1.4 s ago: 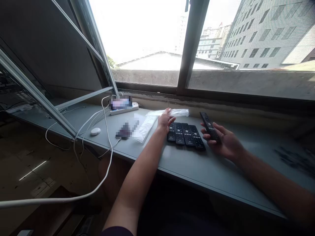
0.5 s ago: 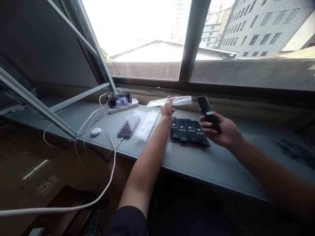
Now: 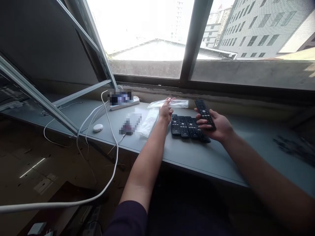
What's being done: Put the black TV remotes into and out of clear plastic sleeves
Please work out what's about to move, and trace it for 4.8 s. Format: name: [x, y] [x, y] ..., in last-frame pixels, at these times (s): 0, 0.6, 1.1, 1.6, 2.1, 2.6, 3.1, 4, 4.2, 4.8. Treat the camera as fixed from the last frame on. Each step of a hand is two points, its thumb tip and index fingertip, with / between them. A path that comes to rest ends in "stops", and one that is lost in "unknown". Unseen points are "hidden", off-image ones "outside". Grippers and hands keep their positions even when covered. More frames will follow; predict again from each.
black TV remote: [205, 115] [203, 116] [204, 118] [203, 116] [203, 117] [203, 118] [204, 117] [195, 116] [198, 119] [191, 131]
clear plastic sleeve: [170, 104] [173, 104] [173, 104] [173, 104] [175, 107] stops
left hand: [170, 97]/[169, 95] [173, 99]/[174, 97] [170, 99]/[171, 98] [171, 99]/[172, 98] [175, 101]/[174, 101] stops
right hand: [207, 110]/[197, 108] [206, 112]/[197, 112] [206, 113]/[195, 112] [205, 113]/[195, 112] [205, 113]/[197, 110] [204, 113]/[198, 113] [205, 112]/[197, 114] [193, 126]/[191, 117] [190, 128]/[191, 119] [193, 128]/[190, 124]

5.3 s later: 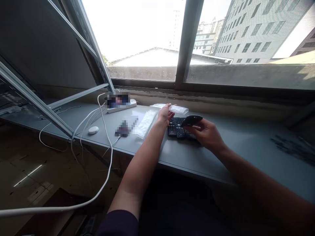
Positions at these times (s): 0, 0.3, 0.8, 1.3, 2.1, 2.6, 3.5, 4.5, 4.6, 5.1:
black TV remote: [191, 121] [192, 126] [192, 113] [197, 115] [189, 117] [195, 121] [192, 121] [186, 116] [184, 115] [182, 111]
clear plastic sleeve: [171, 108] [171, 108] [171, 108] [171, 108] [169, 108] [165, 106] [164, 105] [167, 102] [165, 101] [173, 101]
left hand: [172, 103]/[172, 103] [175, 104]/[174, 104] [175, 105]/[174, 105] [174, 106]/[175, 105] [175, 104]/[173, 105] [164, 102]/[165, 102] [169, 100]/[170, 100] [177, 97]/[175, 98] [176, 97]/[175, 98] [189, 102]/[185, 104]
right hand: [185, 127]/[186, 122] [184, 128]/[185, 122] [193, 118]/[192, 120] [200, 115]/[191, 113] [193, 122]/[188, 114] [194, 118]/[192, 114] [191, 121]/[191, 114] [191, 121]/[193, 118] [190, 122]/[193, 118] [189, 122]/[191, 119]

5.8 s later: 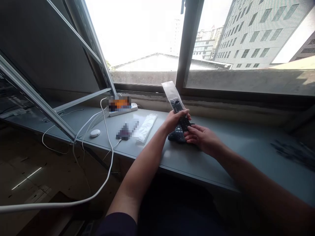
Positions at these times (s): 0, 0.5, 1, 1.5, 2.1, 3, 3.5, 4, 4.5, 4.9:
black TV remote: [181, 115] [175, 108] [177, 107] [179, 105] [181, 108] [175, 110] [185, 112] [186, 114] [189, 115] [185, 113]
clear plastic sleeve: [174, 99] [168, 99] [173, 97] [177, 99] [179, 106] [174, 110] [183, 111] [185, 113] [189, 115] [186, 114]
left hand: [191, 109]/[187, 111] [185, 105]/[182, 108] [191, 109]/[186, 111] [194, 112]/[190, 114] [194, 110]/[196, 114] [188, 107]/[191, 107] [202, 124]/[206, 119] [203, 128]/[207, 115] unknown
right hand: [185, 127]/[187, 129] [187, 128]/[184, 123] [188, 129]/[183, 123] [191, 125]/[188, 118] [193, 122]/[187, 120] [197, 120]/[190, 119] [200, 117]/[200, 114] [195, 119]/[195, 119] [199, 118]/[201, 118] [196, 120]/[198, 119]

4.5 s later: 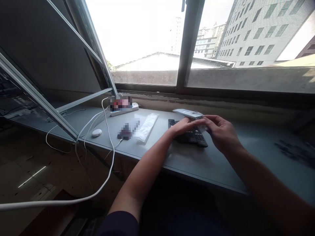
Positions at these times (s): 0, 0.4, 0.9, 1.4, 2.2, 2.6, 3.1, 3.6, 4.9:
black TV remote: [190, 115] [186, 112] [183, 110] [188, 110] [188, 115] [194, 118] [190, 123] [188, 121] [209, 132]
clear plastic sleeve: [190, 115] [187, 114] [187, 112] [192, 112] [189, 116] [197, 122] [191, 126] [190, 125] [211, 136]
right hand: [201, 117]/[202, 117] [197, 120]/[199, 118] [203, 118]/[205, 114] [199, 119]/[198, 115] [203, 119]/[206, 112] [199, 118]/[188, 122] [190, 122]/[189, 125] [194, 118]/[186, 120] [206, 131]/[206, 131]

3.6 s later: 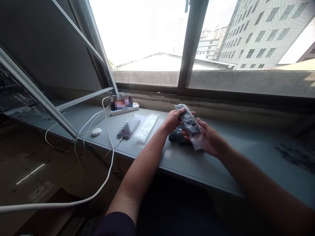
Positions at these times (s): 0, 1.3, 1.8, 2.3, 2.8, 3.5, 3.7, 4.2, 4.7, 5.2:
black TV remote: [188, 122] [209, 134] [205, 135] stops
clear plastic sleeve: [190, 127] [211, 138] [208, 141] [209, 142] stops
clear plastic sleeve: hidden [147, 128] [147, 128] [147, 128] [147, 128] [158, 124] [158, 122] [170, 112] [178, 117] [190, 124]
left hand: [185, 108]/[189, 110] [173, 108]/[174, 109] [172, 115]/[170, 113] [167, 120]/[161, 117] [168, 120]/[158, 116] [172, 113]/[174, 103] [170, 114]/[175, 100] [172, 113]/[177, 97] [184, 116]/[188, 115] [200, 125]/[204, 127]
right hand: [195, 119]/[186, 121] [206, 132]/[206, 132] [205, 134]/[205, 136] [208, 130]/[209, 134] [207, 130]/[209, 133] [207, 130]/[208, 133] [207, 130]/[208, 132] [207, 131]/[208, 132] [208, 128]/[209, 123] [208, 128]/[204, 126]

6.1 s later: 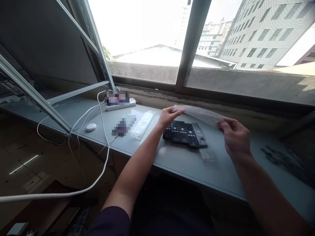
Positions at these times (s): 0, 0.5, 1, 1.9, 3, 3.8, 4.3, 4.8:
clear plastic sleeve: [198, 114] [184, 116] [174, 110] [181, 118] stops
left hand: [184, 110]/[182, 110] [174, 102]/[174, 103] [162, 99]/[164, 98] [186, 119]/[190, 118] [186, 119]/[188, 120] [188, 119]/[190, 119] [188, 122]/[192, 115] [182, 121]/[190, 114]
right hand: [219, 120]/[219, 119] [196, 126]/[196, 127] [190, 120]/[191, 116] [189, 121]/[185, 115] [189, 121]/[188, 122] [190, 121]/[188, 120] [188, 122]/[185, 122] [182, 127]/[180, 124]

